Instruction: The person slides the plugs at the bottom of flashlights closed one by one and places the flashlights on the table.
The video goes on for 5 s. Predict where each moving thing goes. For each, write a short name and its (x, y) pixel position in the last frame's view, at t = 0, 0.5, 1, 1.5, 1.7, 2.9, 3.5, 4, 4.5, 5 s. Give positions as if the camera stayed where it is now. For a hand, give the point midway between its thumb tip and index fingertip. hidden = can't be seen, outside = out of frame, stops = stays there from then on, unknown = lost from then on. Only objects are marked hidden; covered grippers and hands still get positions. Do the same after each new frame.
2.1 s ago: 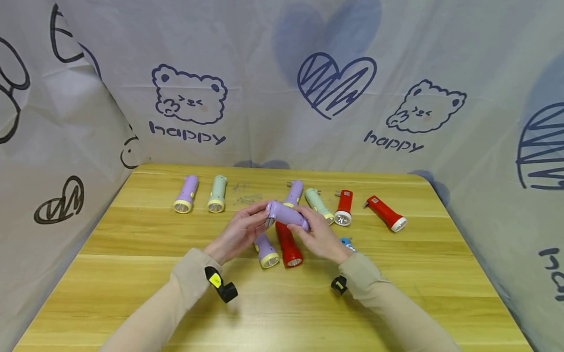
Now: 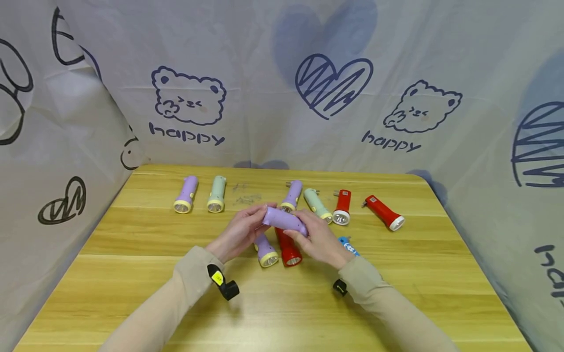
purple flashlight with yellow rim: (285, 220) (285, 223) (284, 222) (283, 225) (281, 229) (274, 234) (273, 232) (267, 222) (257, 190) (249, 187)
left hand: (270, 205) (269, 207) (267, 206) (268, 205) (268, 205) (267, 206) (265, 203) (250, 191) (233, 205) (228, 227)
right hand: (284, 221) (283, 223) (282, 224) (280, 231) (279, 234) (273, 241) (273, 239) (267, 227) (255, 199) (245, 195)

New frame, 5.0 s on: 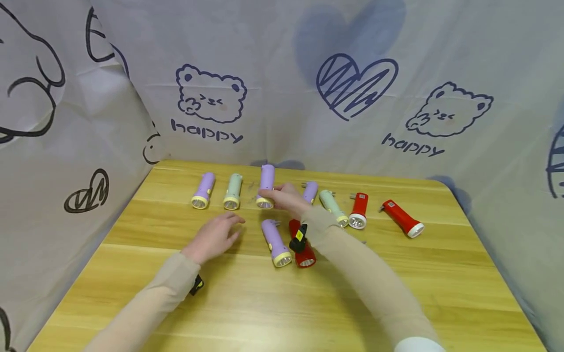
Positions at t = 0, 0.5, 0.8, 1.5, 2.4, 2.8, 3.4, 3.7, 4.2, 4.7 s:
left hand: (244, 224) (246, 236) (245, 237) (247, 234) (247, 233) (247, 231) (267, 208) (271, 210) (281, 226) (280, 232)
right hand: (262, 194) (265, 198) (264, 197) (265, 201) (264, 202) (269, 199) (301, 191) (295, 198) (293, 201) (300, 204)

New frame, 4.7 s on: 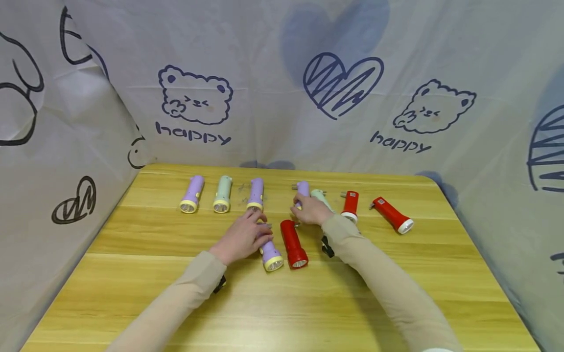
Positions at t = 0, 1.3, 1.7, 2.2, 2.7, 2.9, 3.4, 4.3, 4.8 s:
purple flashlight with yellow rim: (302, 198) (314, 207) (311, 203) (311, 199) (323, 209) (322, 210) (313, 212) (304, 220) (304, 223)
purple flashlight with yellow rim: (269, 247) (258, 263) stops
pale green flashlight: (323, 203) (340, 208) stops
left hand: (271, 234) (262, 235) (263, 228) (264, 223) (266, 223) (269, 219) (275, 200) (283, 204) (285, 207)
right hand: (290, 204) (313, 201) (314, 200) (311, 201) (312, 210) (313, 207) (305, 209) (299, 219) (298, 220)

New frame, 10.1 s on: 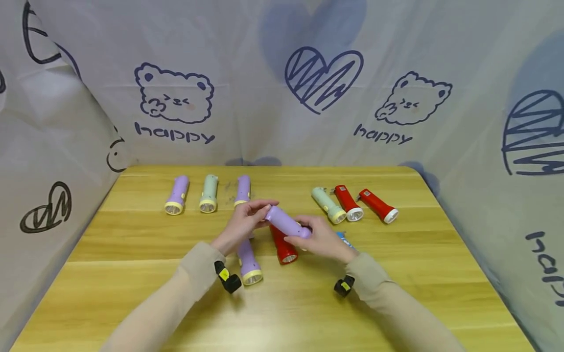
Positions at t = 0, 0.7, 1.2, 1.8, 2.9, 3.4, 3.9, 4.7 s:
purple flashlight with yellow rim: (288, 225) (288, 231) (288, 227) (286, 201) (281, 184) (280, 189) (278, 194) (278, 195)
left hand: (273, 203) (274, 205) (269, 199) (265, 209) (256, 231) (252, 230) (242, 220) (252, 204)
right hand: (284, 229) (286, 235) (285, 230) (281, 203) (276, 184) (277, 189) (274, 195) (277, 198)

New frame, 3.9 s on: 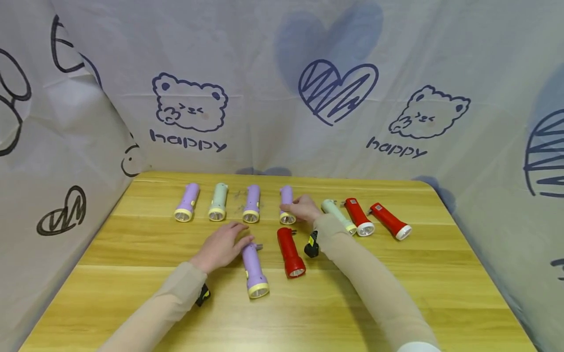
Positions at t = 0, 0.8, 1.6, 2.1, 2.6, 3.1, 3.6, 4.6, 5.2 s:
left hand: (251, 229) (261, 214) (259, 213) (259, 211) (278, 211) (295, 226) (297, 232) (297, 232) (294, 220)
right hand: (283, 205) (287, 208) (284, 205) (288, 203) (327, 189) (334, 208) (328, 214) (327, 218) (324, 213)

